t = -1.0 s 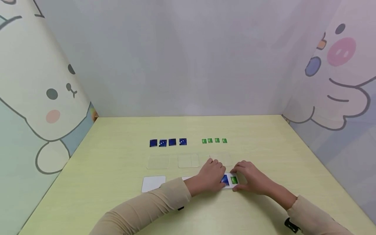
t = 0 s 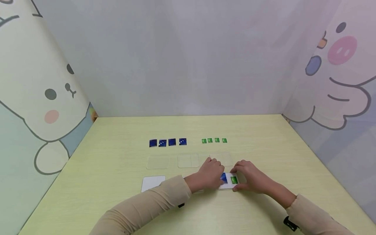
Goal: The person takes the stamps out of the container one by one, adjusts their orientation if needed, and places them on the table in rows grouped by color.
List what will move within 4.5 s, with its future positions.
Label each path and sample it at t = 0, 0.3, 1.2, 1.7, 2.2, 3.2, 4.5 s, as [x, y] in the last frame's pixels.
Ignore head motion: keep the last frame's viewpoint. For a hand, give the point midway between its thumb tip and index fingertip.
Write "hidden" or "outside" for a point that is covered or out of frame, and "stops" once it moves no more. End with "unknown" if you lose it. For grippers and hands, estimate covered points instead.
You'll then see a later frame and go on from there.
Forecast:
blue stamp: [223, 178] [223, 177] [221, 178] [219, 176] [212, 176] [202, 172] [192, 165]
left hand: [224, 181] [223, 181] [222, 180] [219, 177] [212, 177] [202, 173] [190, 165]

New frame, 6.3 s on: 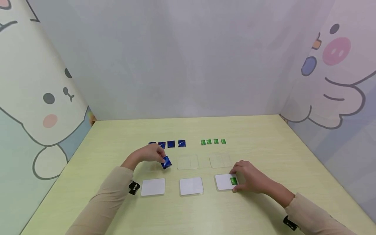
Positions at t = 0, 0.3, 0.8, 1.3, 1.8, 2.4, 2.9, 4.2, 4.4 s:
blue stamp: [166, 163] [163, 164] [160, 164] [155, 165] [153, 164] [149, 160] [146, 156] [141, 152] [142, 152]
left hand: [164, 163] [160, 165] [157, 165] [152, 167] [150, 166] [146, 161] [144, 157] [138, 152] [139, 152]

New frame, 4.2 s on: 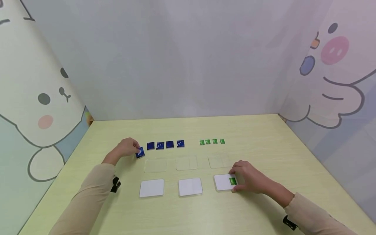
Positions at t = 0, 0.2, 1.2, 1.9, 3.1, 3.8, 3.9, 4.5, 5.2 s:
left hand: [137, 153] [137, 152] [137, 147] [138, 145] [149, 142] [158, 142] [159, 142] [171, 144] [192, 150]

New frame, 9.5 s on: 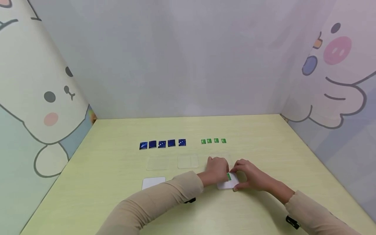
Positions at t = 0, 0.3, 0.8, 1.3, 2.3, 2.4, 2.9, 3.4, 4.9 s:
green stamp: [229, 176] [227, 176] [224, 176] [220, 174] [212, 167] [211, 166] [203, 162] [198, 157] hidden
left hand: [228, 179] [226, 179] [224, 179] [221, 177] [212, 167] [211, 165] [204, 160] [198, 156] unknown

